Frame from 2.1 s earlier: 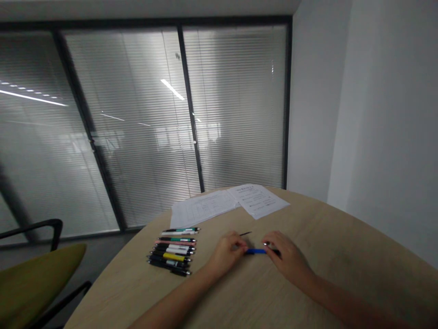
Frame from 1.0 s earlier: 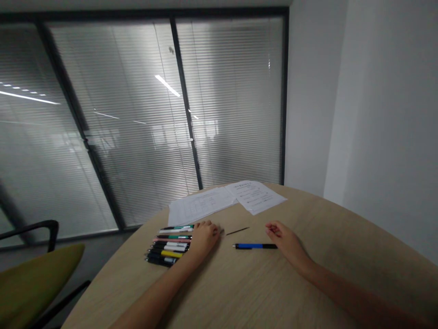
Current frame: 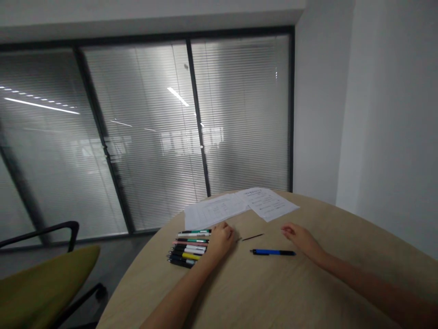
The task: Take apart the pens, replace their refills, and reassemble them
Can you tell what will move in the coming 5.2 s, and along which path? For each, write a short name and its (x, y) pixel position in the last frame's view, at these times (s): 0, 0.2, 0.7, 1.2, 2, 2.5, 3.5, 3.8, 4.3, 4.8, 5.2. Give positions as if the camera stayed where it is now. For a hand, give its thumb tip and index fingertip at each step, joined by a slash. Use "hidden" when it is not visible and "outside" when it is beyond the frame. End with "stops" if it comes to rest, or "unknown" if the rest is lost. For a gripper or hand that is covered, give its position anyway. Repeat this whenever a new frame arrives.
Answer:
blue pen barrel: (266, 252) (266, 252) (266, 252) (266, 252) (266, 252) (264, 252) (263, 249) (248, 232) (238, 223) (237, 222) (246, 224)
black pen grip: (287, 253) (287, 253) (287, 253) (287, 253) (287, 253) (285, 251) (287, 243) (298, 227) (264, 230) (241, 233) (241, 233)
thin pen refill: (253, 237) (253, 237) (253, 237) (250, 238) (263, 232) stops
small pen spring: (237, 240) (238, 240) (239, 240) (240, 239) hidden hidden (251, 235) stops
left hand: (230, 234)/(234, 234) (234, 236)/(235, 236) (235, 237)/(235, 238) (234, 239)/(234, 241) (244, 241)/(245, 242) (250, 236)/(249, 239) (248, 256)/(251, 255) (242, 246)/(244, 246) (236, 237)/(237, 240) (235, 236)/(238, 238) (241, 240)/(243, 240)
right hand: (284, 232)/(281, 233) (286, 235)/(287, 239) (284, 233)/(278, 234) (256, 234)/(253, 239) (266, 226)/(262, 229) (282, 252)/(279, 254) (282, 246)/(279, 245) (293, 227)/(288, 226) (268, 233)/(261, 228) (241, 237)/(237, 231) (259, 226)/(255, 224)

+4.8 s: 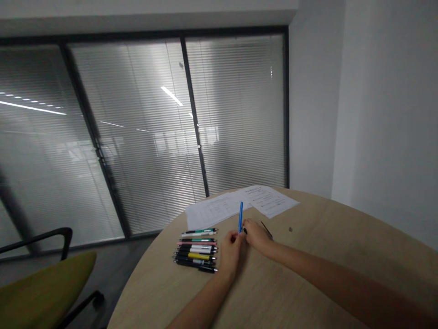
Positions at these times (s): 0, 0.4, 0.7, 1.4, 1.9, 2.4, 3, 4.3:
blue pen barrel: (241, 219) (250, 221) (276, 244) (269, 245) (246, 222) (241, 220) (238, 220) (279, 248)
small white plastic pen insert: hidden hidden hidden hidden hidden (279, 254) hidden (246, 239)
left hand: (240, 233)/(243, 235) (246, 237)/(248, 237) (258, 251)/(261, 247) (255, 234)/(257, 226) (235, 215)/(233, 210) (229, 212)/(227, 208) (226, 211)/(223, 211) (273, 273)/(277, 270)
right hand: (245, 234)/(240, 228) (263, 222)/(258, 221) (288, 227)/(281, 237) unknown

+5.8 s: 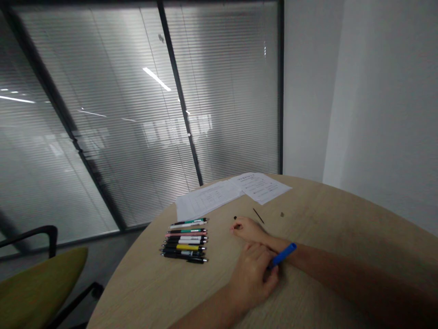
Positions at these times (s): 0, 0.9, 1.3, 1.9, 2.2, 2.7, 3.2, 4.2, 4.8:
blue pen barrel: (281, 257) (254, 231) (252, 229) (252, 229) (256, 231) (257, 232) (238, 217) (232, 213) (240, 217)
left hand: (274, 270)/(279, 267) (240, 238)/(243, 236) (238, 238)/(242, 235) (239, 237)/(242, 235) (242, 239)/(246, 235) (243, 240)/(247, 236) (234, 229)/(236, 227) (231, 227)/(232, 220) (234, 230)/(237, 224)
right hand: (233, 232)/(229, 232) (276, 222)/(271, 225) (273, 225)/(274, 225) (274, 221)/(270, 221) (273, 228)/(269, 228) (275, 229)/(269, 228) (273, 232)/(267, 228) (273, 245)/(263, 245) unknown

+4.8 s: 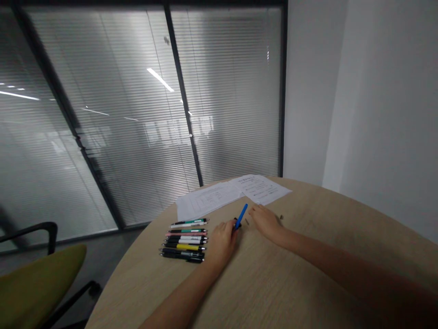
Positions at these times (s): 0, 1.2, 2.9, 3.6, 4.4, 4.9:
blue pen barrel: (240, 218) (245, 222) (230, 212) (244, 221) stops
black pen grip: (236, 220) (236, 220) (237, 220) (262, 198) (257, 206) (257, 207)
thin pen refill: hidden (263, 191) (231, 194) (254, 208) hidden hidden

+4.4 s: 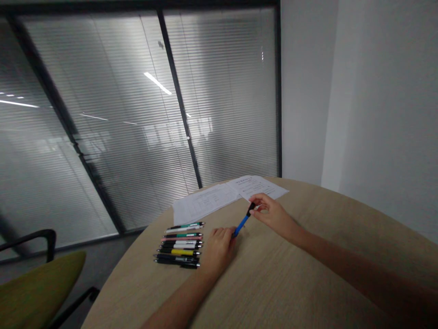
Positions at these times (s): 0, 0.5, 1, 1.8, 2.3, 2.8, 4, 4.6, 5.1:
black pen grip: (251, 209) (252, 210) (248, 219) (237, 212) (240, 215) (242, 215) (242, 218) stops
small pen spring: (244, 227) (244, 227) (244, 227) (244, 227) (247, 228) (258, 220) (255, 204) (253, 207) (252, 211)
right hand: (251, 211)/(250, 203) (251, 212)/(249, 201) (247, 225)/(242, 213) (251, 236)/(246, 236) (253, 233)/(246, 234) (262, 224)/(258, 227) (258, 204)/(254, 202) (257, 206)/(253, 204) (255, 211)/(251, 211)

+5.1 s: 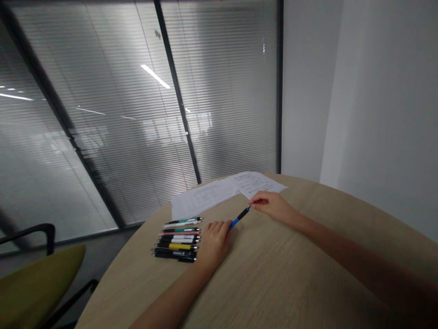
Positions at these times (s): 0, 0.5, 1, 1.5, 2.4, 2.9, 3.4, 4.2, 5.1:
silver pen tip cone: (276, 214) (276, 214) (276, 214) (269, 211) (256, 205) (254, 209) (254, 209) (256, 211) (258, 213)
right hand: (253, 207)/(248, 207) (251, 210)/(245, 202) (258, 203)/(252, 194) (275, 215)/(272, 217) (258, 207)/(254, 206) (256, 210)/(253, 209) (257, 210)/(253, 211) (254, 209)/(263, 218) (256, 212)/(261, 219)

